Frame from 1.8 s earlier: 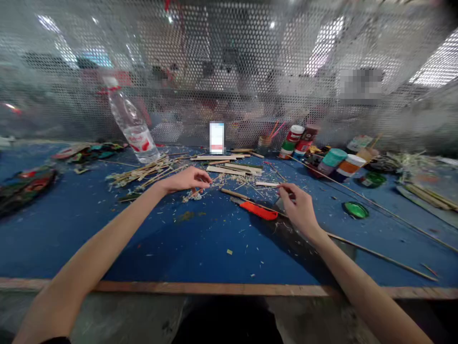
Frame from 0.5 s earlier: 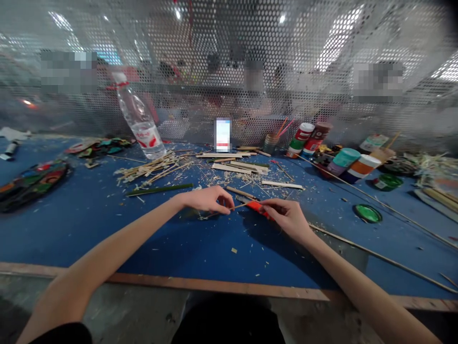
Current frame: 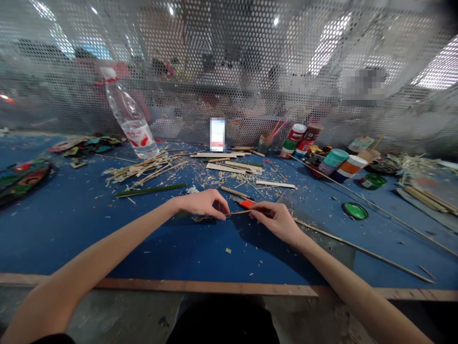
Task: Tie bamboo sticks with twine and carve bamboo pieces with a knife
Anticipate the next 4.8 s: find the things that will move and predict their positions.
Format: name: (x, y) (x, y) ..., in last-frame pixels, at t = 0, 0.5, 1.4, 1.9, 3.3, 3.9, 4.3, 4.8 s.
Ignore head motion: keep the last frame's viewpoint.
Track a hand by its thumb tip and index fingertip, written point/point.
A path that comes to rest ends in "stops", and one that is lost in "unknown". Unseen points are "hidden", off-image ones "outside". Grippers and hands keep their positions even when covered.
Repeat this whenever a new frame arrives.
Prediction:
left hand: (229, 221)/(229, 219) (243, 219)/(246, 218) (239, 219)/(245, 219) (239, 220)/(246, 219) (240, 222)/(247, 220) (240, 222)/(247, 221) (243, 224)/(248, 226) (246, 226)/(249, 227)
right hand: (251, 212)/(248, 211) (249, 218)/(243, 215) (248, 218)/(244, 223) (249, 223)/(245, 230) (250, 222)/(248, 231) (248, 221)/(247, 231) (247, 226)/(247, 231) (246, 227)/(247, 231)

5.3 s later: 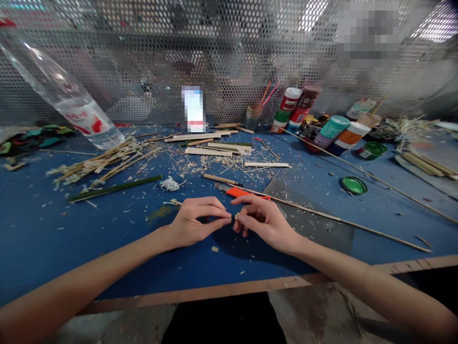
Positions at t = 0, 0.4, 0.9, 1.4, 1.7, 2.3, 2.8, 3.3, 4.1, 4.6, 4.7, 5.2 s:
left hand: (230, 220)/(232, 220) (229, 219)/(234, 220) (229, 219)/(235, 218) (229, 220)/(234, 217) (230, 219)/(234, 220) (231, 218)/(234, 218) (232, 218)/(233, 218) (232, 218)/(234, 218) (231, 218)/(235, 216) (229, 216)/(237, 212) (229, 216)/(237, 213) (227, 213)/(230, 218)
right hand: (236, 215)/(232, 209) (233, 218)/(237, 218) (236, 221)/(239, 221) (235, 223)/(234, 221) (238, 219)/(231, 219) (237, 220)/(231, 219) (240, 221)/(234, 220) (237, 223)/(233, 223) (236, 220)/(231, 218) (237, 221)/(229, 221) (236, 220)/(229, 220) (236, 220)/(230, 215)

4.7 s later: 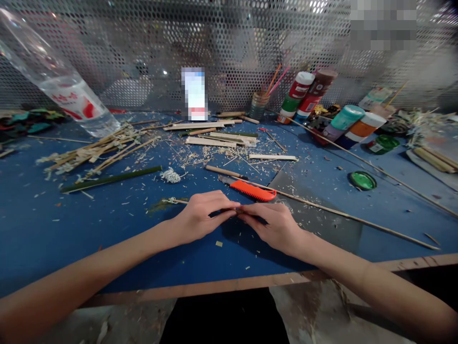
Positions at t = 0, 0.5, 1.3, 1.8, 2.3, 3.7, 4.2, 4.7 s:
thin bamboo stick with tied end: (205, 206) (205, 206) (203, 208) (204, 208) (201, 208) (220, 205) (210, 201) (203, 211)
left hand: (235, 211)/(244, 208) (232, 208)/(235, 212) (232, 210)/(233, 218) (232, 208)/(232, 216) (231, 208)/(232, 213) (213, 198)/(225, 183) (40, 141)/(46, 182) (221, 153)/(215, 165)
right hand: (242, 215)/(234, 215) (242, 215)/(236, 209) (239, 213)/(236, 210) (240, 212)/(233, 209) (239, 213)/(232, 210) (239, 214)/(238, 210) (241, 210)/(237, 206) unknown

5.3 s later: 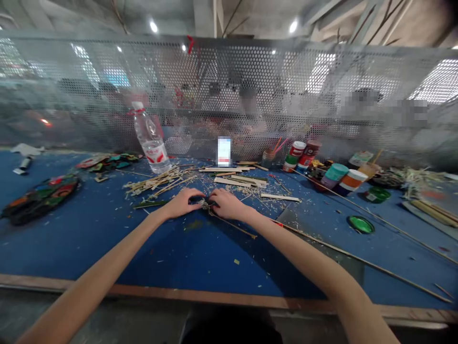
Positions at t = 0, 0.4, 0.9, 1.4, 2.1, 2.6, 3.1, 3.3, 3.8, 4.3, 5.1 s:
orange utility knife: (276, 223) (276, 223) (276, 223) (276, 223) (276, 223) (276, 223) (276, 223) (276, 223) (258, 216) (259, 219) (268, 207)
white twine bundle: (205, 204) (204, 200) (211, 214) (219, 195) (216, 184) (203, 174) stops
left hand: (203, 201)/(206, 196) (206, 202)/(206, 197) (206, 179)/(218, 188) (235, 189)/(225, 170) (219, 187)/(220, 181) (210, 174)/(209, 169) (254, 213)/(250, 213) (250, 214)/(241, 214) (237, 216)/(232, 214) (234, 216)/(232, 216) (234, 217)/(236, 212)
right hand: (214, 201)/(210, 200) (216, 192)/(214, 194) (226, 177)/(224, 180) (232, 145)/(231, 148) (310, 85)/(295, 94) (284, 162)/(288, 167) (252, 242)/(253, 248) (248, 251)/(248, 256) (262, 215)/(260, 213) (258, 222)/(260, 217) (267, 210)/(266, 208)

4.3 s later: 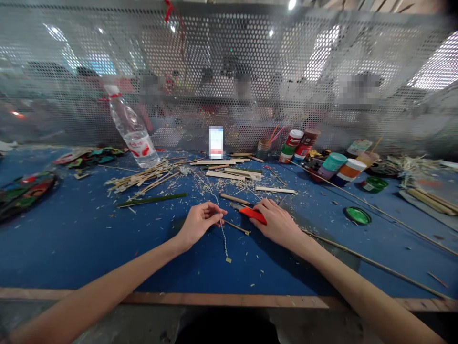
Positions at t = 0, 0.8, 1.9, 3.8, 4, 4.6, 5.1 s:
orange utility knife: (253, 215) (261, 203) (257, 223) (257, 225) (257, 225) (255, 226) (263, 218)
left hand: (224, 214)/(222, 214) (224, 215)/(227, 209) (225, 218)/(231, 206) (228, 226)/(236, 214) (227, 226)/(236, 214) (228, 226)/(236, 215) (227, 225)/(231, 204)
right hand: (252, 217)/(254, 213) (260, 206)/(260, 203) (251, 224)/(247, 220) (249, 227)/(249, 227) unknown

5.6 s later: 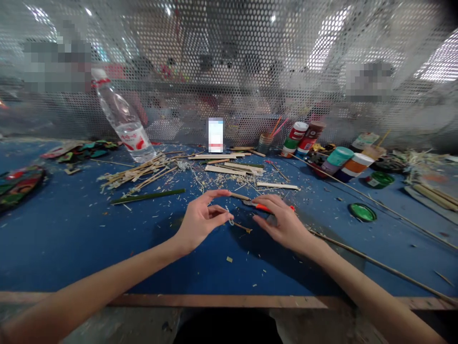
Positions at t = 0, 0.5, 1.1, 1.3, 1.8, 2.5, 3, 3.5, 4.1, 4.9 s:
thin bamboo stick with tied end: (233, 224) (233, 224) (230, 221) (229, 220) (226, 218) (245, 217) (246, 218) (219, 220) (219, 219) (223, 225)
short length of white twine: (230, 218) (245, 215) (252, 213) (252, 211) (252, 214) (251, 211) (251, 212) (254, 224) (252, 224) (256, 231)
small bamboo piece: (248, 231) (248, 231) hidden hidden hidden hidden hidden (254, 223) (252, 221) (256, 238)
left hand: (233, 213)/(231, 194) (248, 219)/(249, 215) (253, 214)/(249, 215) (255, 213)/(251, 216) (255, 208)/(253, 216) (249, 202)/(247, 208) (251, 202)/(249, 209) (252, 211)/(250, 217) (248, 210)/(249, 215) (253, 226)/(255, 230)
right hand: (256, 216)/(249, 202) (263, 200)/(259, 211) (255, 212)/(256, 226) (254, 213)/(256, 228) (254, 216)/(256, 230) (255, 218)/(257, 233) (253, 220)/(255, 234) (258, 234)/(269, 247) (250, 243)/(260, 255) (256, 227)/(264, 237)

